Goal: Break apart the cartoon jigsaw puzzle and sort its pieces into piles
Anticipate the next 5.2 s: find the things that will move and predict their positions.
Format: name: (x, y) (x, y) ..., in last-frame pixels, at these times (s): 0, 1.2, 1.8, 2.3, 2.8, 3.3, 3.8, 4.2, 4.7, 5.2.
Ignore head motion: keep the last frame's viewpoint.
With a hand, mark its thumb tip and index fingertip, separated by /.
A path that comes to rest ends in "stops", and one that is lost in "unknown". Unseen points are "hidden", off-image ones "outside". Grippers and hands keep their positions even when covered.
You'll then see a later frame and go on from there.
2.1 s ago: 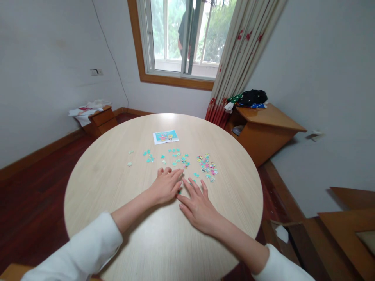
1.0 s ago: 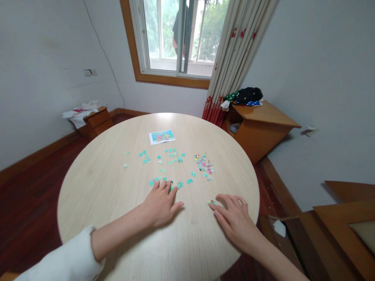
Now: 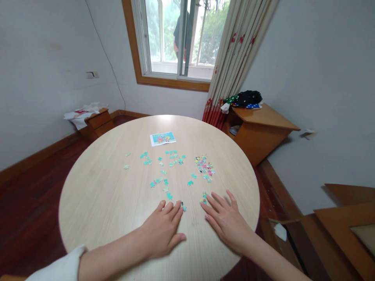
left hand: (187, 235)/(186, 210) (190, 207)/(188, 204) (172, 209)/(172, 193) (133, 216)/(134, 198) (125, 179)/(124, 170) (122, 175)/(126, 171) (134, 186)/(140, 185) (145, 197)/(155, 183) (136, 201)/(148, 189) (137, 206)/(148, 194)
right hand: (206, 213)/(200, 204) (201, 190)/(196, 184) (190, 192)/(187, 187) (165, 237)/(161, 218) (121, 187)/(128, 179) (138, 168)/(138, 173) (153, 167)/(148, 165) (157, 172)/(153, 172) (146, 181)/(147, 178) (145, 183)/(149, 177)

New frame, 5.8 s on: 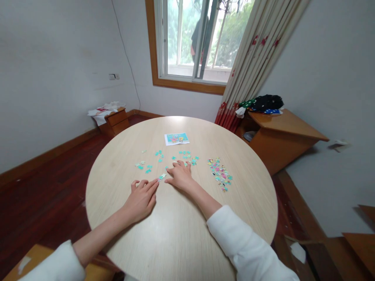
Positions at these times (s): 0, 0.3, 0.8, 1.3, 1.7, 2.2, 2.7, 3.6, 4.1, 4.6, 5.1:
turquoise puzzle piece: (161, 178) (162, 178) (161, 180) (161, 180) (159, 177) (173, 190) (177, 199) (174, 187) (151, 173) (152, 172) (154, 174)
multicolored puzzle piece: hidden hidden hidden hidden hidden (212, 197) (182, 197) (184, 191) (161, 172) (156, 170) (165, 171)
left hand: (154, 194)/(161, 184) (151, 196)/(160, 185) (152, 199)/(161, 187) (152, 198)/(161, 186) (153, 194)/(159, 184) (162, 210)/(171, 198) (169, 212)/(179, 206) (176, 186)/(171, 187) (152, 170)/(147, 170) (155, 172)/(152, 170) (156, 174)/(155, 171)
right hand: (163, 181)/(167, 174) (164, 173)/(168, 175) (162, 175)/(166, 170) (162, 175)/(165, 169) (165, 179)/(167, 183) (214, 201)/(211, 203) (184, 200)/(182, 195) (182, 191)/(180, 191) (162, 172)/(159, 171) (155, 165)/(154, 167) (166, 168)/(167, 172)

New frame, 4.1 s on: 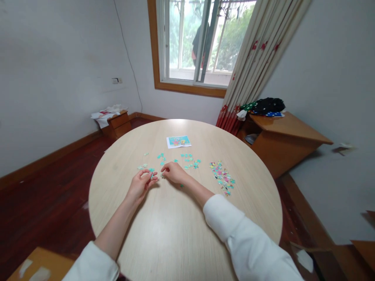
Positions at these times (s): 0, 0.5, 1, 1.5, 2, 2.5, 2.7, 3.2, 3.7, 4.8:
multicolored puzzle piece: (163, 175) (159, 172) (167, 174) (217, 188) (216, 185) hidden hidden hidden hidden hidden
turquoise puzzle piece: (182, 185) (182, 185) (182, 185) (182, 185) (182, 185) (182, 185) (178, 183) (154, 182) stops
left hand: (154, 172)/(149, 172) (158, 174)/(154, 172) (158, 176)/(157, 173) (158, 178)/(160, 175) (158, 181)/(159, 181) (155, 180)/(155, 179) (155, 179)/(155, 180) (155, 178)/(156, 179) (177, 186)/(180, 179) (181, 177)/(184, 180)
right hand: (164, 174)/(161, 173) (157, 168)/(156, 170) (168, 171)/(169, 174) (216, 185)/(218, 190) (215, 183)/(218, 186) (189, 197)/(186, 185) (177, 200)/(178, 184) (172, 187)/(172, 174) (194, 172)/(192, 168) (190, 172)/(190, 174)

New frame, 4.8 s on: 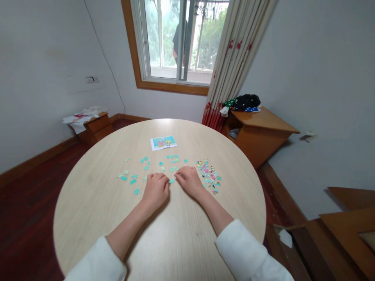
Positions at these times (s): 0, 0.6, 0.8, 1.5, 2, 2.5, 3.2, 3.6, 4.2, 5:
right hand: (176, 175)/(176, 177) (188, 172)/(179, 168) (185, 171)/(179, 169) (188, 172)/(185, 174) (185, 171)/(181, 171) (175, 170)/(173, 160) (180, 169)/(180, 169) (186, 175)/(188, 178) (184, 176)/(186, 179) (169, 182)/(171, 171)

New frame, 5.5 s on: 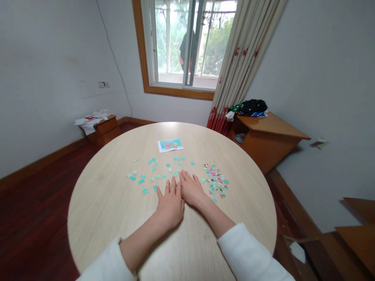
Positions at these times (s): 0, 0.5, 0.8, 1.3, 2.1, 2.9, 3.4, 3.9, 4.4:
left hand: (180, 198)/(180, 182) (175, 189)/(177, 178) (159, 174)/(164, 169) (174, 184)/(179, 177) (169, 181)/(166, 177) (170, 182)/(167, 173) (169, 182)/(167, 174) stops
right hand: (181, 184)/(178, 173) (181, 182)/(179, 174) (166, 197)/(163, 198) (191, 181)/(191, 185) (176, 173)/(178, 165) (178, 166)/(180, 157) (191, 178)/(191, 179) (176, 168)/(175, 170) (159, 160)/(156, 162)

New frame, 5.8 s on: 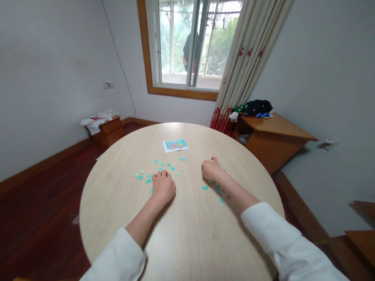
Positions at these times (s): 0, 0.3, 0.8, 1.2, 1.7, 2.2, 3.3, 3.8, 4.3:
bunch of turquoise puzzle pieces: (156, 173) (156, 173) (156, 173) (151, 179) (147, 179) (148, 178) (148, 181) (153, 176) (153, 176)
left hand: (172, 180)/(170, 179) (171, 178)/(171, 179) (145, 165)/(148, 165) (138, 163)/(138, 160) (140, 159)/(143, 155) (140, 159)/(143, 157) (129, 162)/(133, 159) (142, 163)/(145, 162) (141, 163)/(144, 161)
right hand: (206, 169)/(203, 170) (206, 167)/(206, 170) (168, 167)/(174, 158) (157, 175)/(164, 164) (153, 166)/(157, 158) (154, 167)/(153, 161) (143, 161)/(145, 164) (172, 162)/(174, 166) (198, 179)/(195, 182)

